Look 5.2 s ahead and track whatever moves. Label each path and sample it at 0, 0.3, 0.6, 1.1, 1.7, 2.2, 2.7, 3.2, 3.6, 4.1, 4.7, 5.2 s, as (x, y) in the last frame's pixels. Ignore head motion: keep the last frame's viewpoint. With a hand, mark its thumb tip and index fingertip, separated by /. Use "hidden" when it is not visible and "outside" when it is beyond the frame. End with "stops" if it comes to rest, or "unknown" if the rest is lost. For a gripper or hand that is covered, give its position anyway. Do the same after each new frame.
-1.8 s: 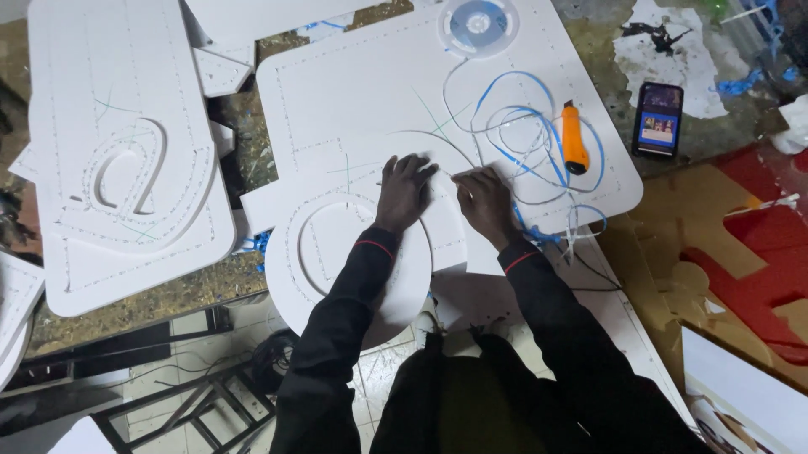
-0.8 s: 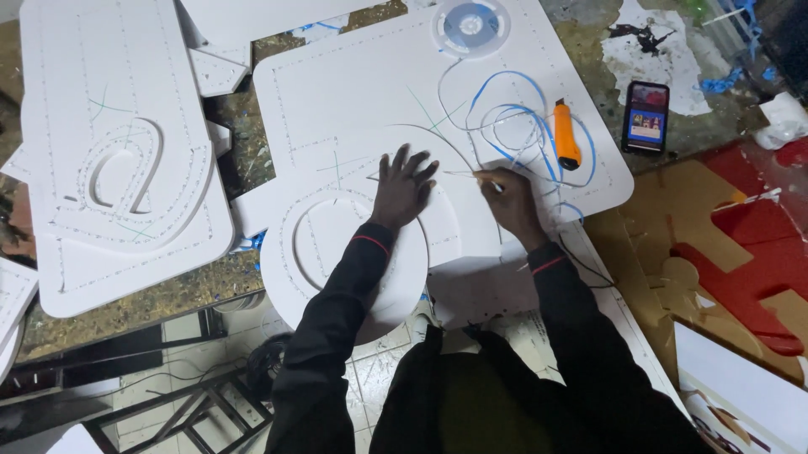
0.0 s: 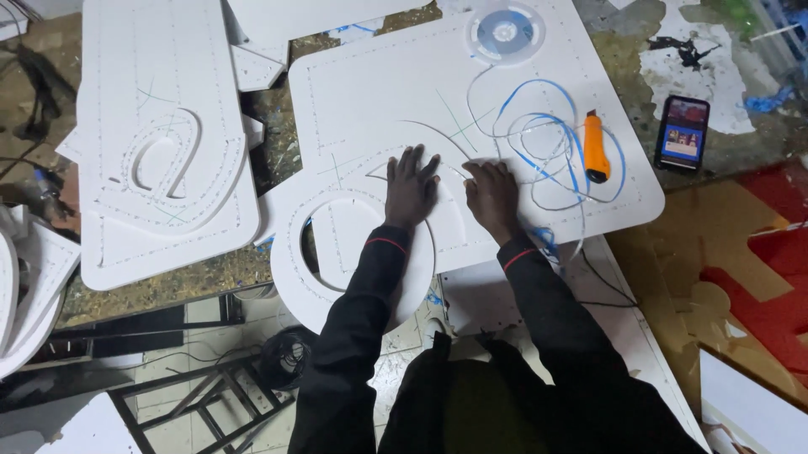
white foam letter g: (379, 212) (380, 211) (382, 211) (380, 209) (379, 206) (386, 206) stops
left hand: (438, 179)/(439, 157) (439, 179)/(441, 157) (443, 184)/(446, 162) (449, 193)/(457, 174) (449, 191)/(455, 174) (448, 201)/(461, 182) (451, 199)/(461, 179) (471, 194)/(460, 179) (472, 203)/(460, 177) (478, 217)/(457, 173) (474, 230)/(477, 221) (482, 228)/(478, 223)
right hand: (469, 180)/(464, 162) (464, 186)/(455, 175) (466, 190)/(455, 177) (464, 191)/(453, 178) (465, 196)/(457, 189) (464, 205)/(456, 191) (473, 217)/(467, 209) (474, 219)/(465, 210) (476, 232)/(468, 217) (476, 240)/(478, 230) (493, 227)/(490, 227) (489, 226)/(493, 226)

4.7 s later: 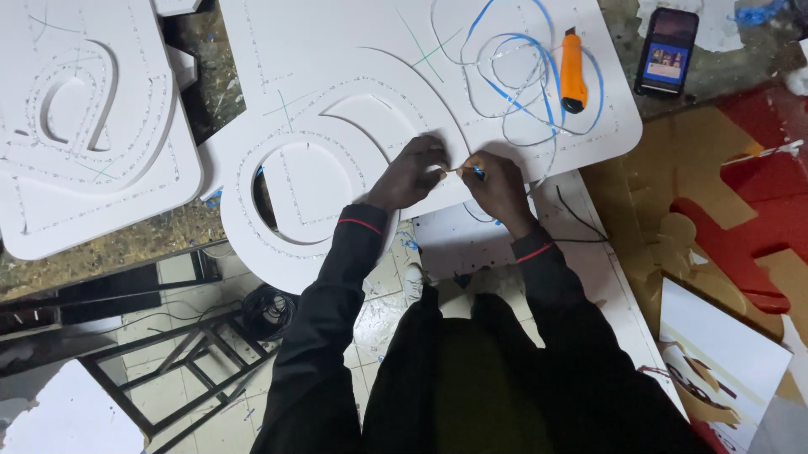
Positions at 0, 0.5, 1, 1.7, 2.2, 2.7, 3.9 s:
left hand: (445, 174)/(448, 164) (453, 171)/(449, 166) (448, 167)/(440, 149) (442, 167)/(447, 162) (451, 169)/(454, 165) (452, 166)/(454, 160) (452, 173)/(457, 168)
right hand: (465, 170)/(462, 170) (461, 168)/(465, 169) (470, 166)/(472, 164) (476, 167)/(469, 154) (487, 162)/(481, 156) (463, 153)/(459, 149) (461, 148)/(457, 144)

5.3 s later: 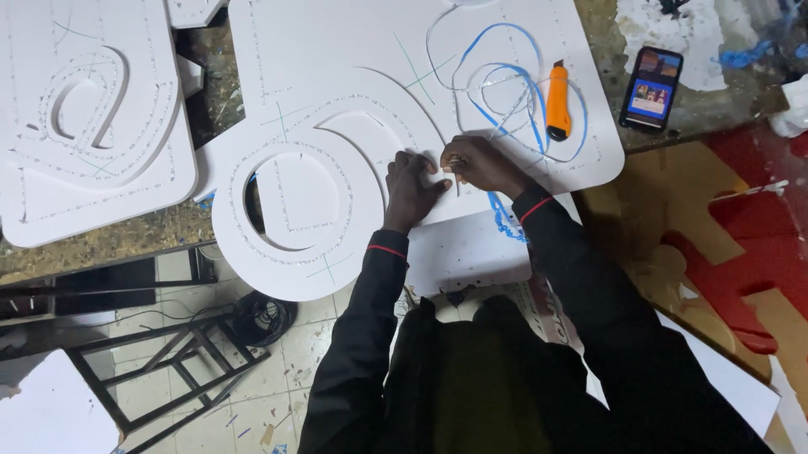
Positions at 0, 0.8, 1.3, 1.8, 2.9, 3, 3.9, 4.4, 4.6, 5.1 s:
white foam letter g: (347, 164) (342, 162) (363, 161) (446, 113) (386, 116) stops
LED strip with blue backing: (497, 98) (497, 101) (505, 102) (539, 148) (514, 119) (512, 113) (517, 120) stops
left hand: (450, 184)/(432, 173) (459, 182)/(413, 148) (482, 194)/(449, 151) (448, 232)/(474, 186) (371, 206)/(377, 196) (369, 209)/(375, 197) (392, 204)/(383, 192) (388, 204)/(387, 193) (389, 207)/(392, 195) (421, 210)/(412, 188)
right hand: (450, 166)/(441, 162) (443, 166)/(437, 145) (464, 146)/(459, 146) (482, 186)/(478, 182) (456, 167)/(451, 169) (495, 142)/(492, 139) (430, 187)/(426, 185) (452, 171)/(450, 172) stops

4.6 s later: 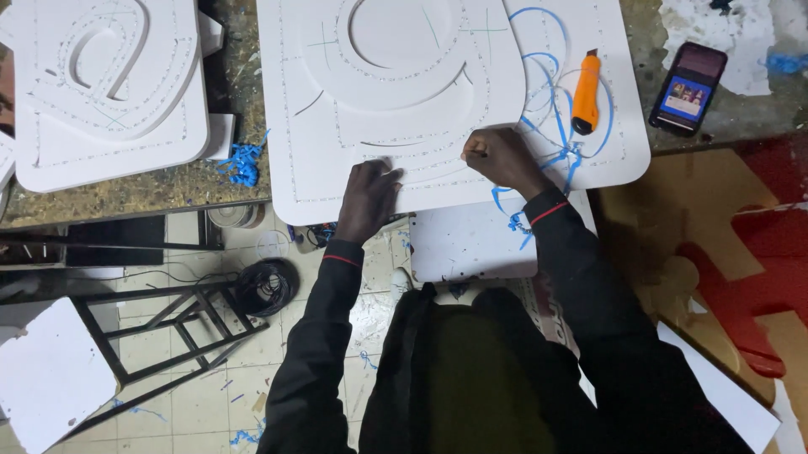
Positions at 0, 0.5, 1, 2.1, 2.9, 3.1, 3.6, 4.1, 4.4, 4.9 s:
white foam letter g: (409, 88) (407, 89) (406, 87) (380, 99) (376, 101) (375, 99) (380, 99) (376, 103) stops
LED strip with blue backing: (545, 106) (543, 107) (544, 107) (520, 96) (520, 95) (520, 92) (527, 86) (525, 91) (528, 93) (521, 92)
left hand: (398, 185)/(402, 174) (431, 191)/(423, 168) (460, 180)/(458, 160) (383, 196)/(384, 184) (442, 204)/(417, 168) (441, 206)/(425, 168) (443, 161)/(431, 131) (452, 157)/(427, 138) (454, 156)/(431, 128) (466, 157)/(437, 118)
right hand: (467, 157)/(465, 156) (470, 158)/(467, 158) (472, 151)/(467, 147) (447, 162)/(448, 157) (442, 166)/(448, 163) (440, 166)/(450, 162) (460, 151)/(458, 135) (461, 129)/(462, 130) (460, 132)/(462, 130) (457, 122)/(462, 121)

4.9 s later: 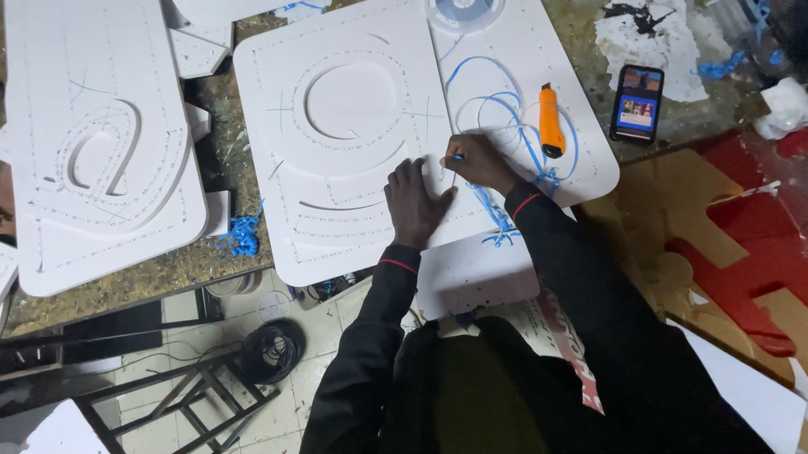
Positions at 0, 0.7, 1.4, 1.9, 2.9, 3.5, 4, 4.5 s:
white foam letter g: (359, 156) (345, 167) (345, 168) (342, 167) (341, 167) (341, 170) (341, 152) (330, 152)
LED strip with blue backing: (495, 126) (477, 187) (492, 156) (492, 151) (492, 151) (494, 144) (490, 159) (479, 166)
left hand: (455, 191)/(422, 160) (365, 252)/(364, 213) (362, 220)/(347, 194) (365, 220)/(350, 190) (394, 199)/(359, 172) (401, 232)/(368, 180) (347, 241)/(342, 204) (356, 222)/(347, 194)
right hand: (442, 161)/(446, 159) (467, 143)/(456, 139) (407, 192)/(409, 192) (406, 191)/(407, 192) (406, 187)/(408, 184) (419, 176)/(416, 174) (507, 147)/(506, 147) (485, 137)/(473, 127)

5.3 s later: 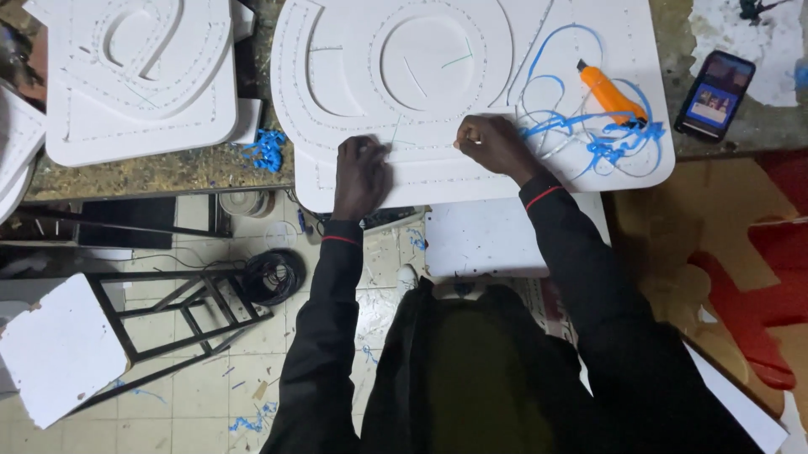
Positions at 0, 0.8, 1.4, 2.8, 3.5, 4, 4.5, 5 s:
white foam letter g: (376, 83) (375, 86) (377, 82) (362, 91) (359, 85) stops
LED strip with blue backing: (545, 124) (547, 120) (555, 110) (532, 129) (536, 125) (538, 116) (543, 111) (538, 132)
left hand: (385, 164)/(389, 150) (469, 170)/(455, 146) (458, 170)/(453, 146) (445, 177)/(443, 167) (461, 188)/(465, 165) (464, 171)/(466, 170) stops
right hand: (459, 144)/(459, 138) (459, 144)/(458, 141) (517, 146)/(520, 144) (491, 173)/(492, 175) (498, 169)/(496, 168) (508, 158)/(509, 152) (492, 156)/(488, 136) (485, 173)/(482, 172)

